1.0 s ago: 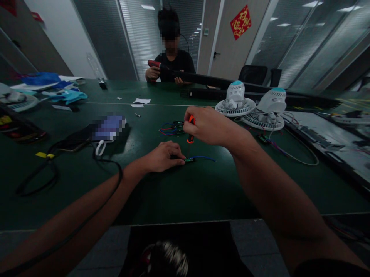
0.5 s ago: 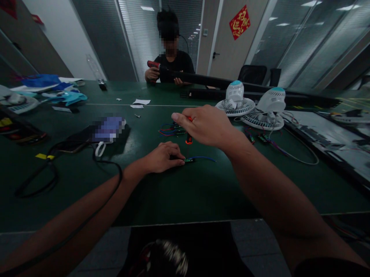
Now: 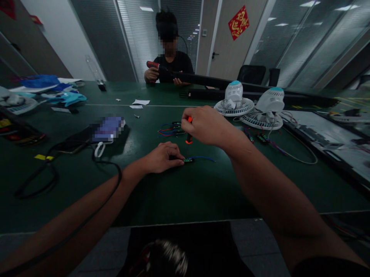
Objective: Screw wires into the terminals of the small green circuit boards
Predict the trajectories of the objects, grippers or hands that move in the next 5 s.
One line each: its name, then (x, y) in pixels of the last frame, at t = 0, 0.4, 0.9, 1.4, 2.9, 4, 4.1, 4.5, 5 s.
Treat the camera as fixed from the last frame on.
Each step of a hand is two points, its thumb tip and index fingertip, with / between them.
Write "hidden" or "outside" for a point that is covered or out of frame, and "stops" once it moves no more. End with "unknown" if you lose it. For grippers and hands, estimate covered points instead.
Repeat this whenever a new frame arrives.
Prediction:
right hand: (184, 121)/(184, 125) (185, 122)/(183, 127) (180, 120)/(182, 121) (180, 119)/(179, 117) (183, 120)/(181, 125) (176, 118)/(181, 123) (171, 115)/(181, 125) (182, 120)/(181, 121) (183, 122)/(181, 122)

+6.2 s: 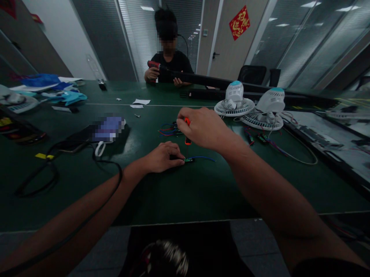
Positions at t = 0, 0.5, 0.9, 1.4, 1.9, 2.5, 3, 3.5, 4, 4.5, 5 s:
left hand: (183, 162)/(183, 162) (183, 162)/(183, 162) (183, 162)/(183, 162) (183, 162)/(183, 162) (183, 162)/(184, 162) (183, 162)/(184, 162) (184, 161)/(184, 157) (195, 144)/(198, 141) (193, 145)/(195, 144) (193, 147)/(192, 146) (183, 163)/(183, 162)
right hand: (179, 119)/(179, 122) (183, 121)/(181, 121) (183, 123)/(181, 121) (167, 116)/(179, 123) (181, 121)/(180, 118) (182, 123)/(179, 119) (181, 123)/(180, 118) (180, 125)/(179, 119) (180, 126)/(178, 120) (182, 128)/(182, 128) (170, 116)/(184, 129)

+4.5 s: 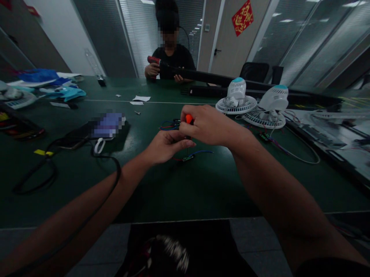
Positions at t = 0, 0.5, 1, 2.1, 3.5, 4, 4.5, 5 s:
orange and black screwdriver: (188, 126) (190, 133) stops
left hand: (194, 145)/(193, 144) (184, 161)/(184, 160) stops
right hand: (183, 125)/(183, 126) (171, 112)/(185, 126) (182, 120)/(184, 121) (169, 117)/(184, 127) (182, 121)/(182, 126) (180, 118)/(182, 123) (183, 121)/(181, 121) (183, 123)/(180, 122)

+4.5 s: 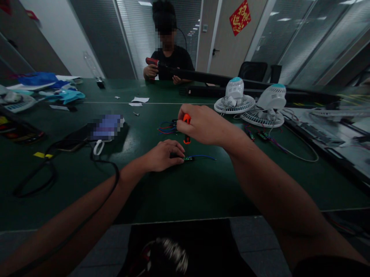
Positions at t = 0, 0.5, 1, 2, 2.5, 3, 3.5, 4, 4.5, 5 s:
right hand: (180, 122)/(179, 122) (181, 124)/(178, 122) (162, 113)/(180, 130) (180, 125)/(181, 125) (171, 115)/(185, 128) (179, 119)/(181, 125) (181, 123)/(182, 124) (179, 121)/(183, 125) (178, 118)/(180, 122) (180, 122)/(180, 115)

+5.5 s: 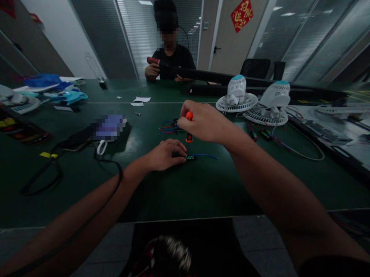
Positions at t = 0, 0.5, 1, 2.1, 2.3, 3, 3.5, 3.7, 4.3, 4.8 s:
right hand: (179, 119)/(181, 120) (180, 115)/(182, 119) (181, 120)/(181, 116) (175, 111)/(184, 123) (177, 117)/(183, 122) (182, 124)/(181, 116) (174, 124)/(181, 120) (160, 116)/(183, 124) (180, 117)/(182, 122) (178, 125)/(183, 124)

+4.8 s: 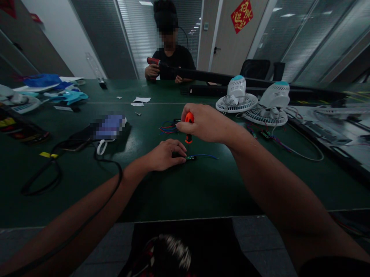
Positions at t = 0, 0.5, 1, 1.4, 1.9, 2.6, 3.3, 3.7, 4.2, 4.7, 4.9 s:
right hand: (179, 125)/(183, 124) (182, 127)/(180, 123) (173, 121)/(184, 122) (181, 116)/(183, 119) (182, 120)/(182, 119) (170, 115)/(184, 125) (184, 121)/(180, 123) (186, 117)/(183, 125) (181, 114)/(184, 120) (183, 119)/(181, 121) (184, 119)/(181, 121)

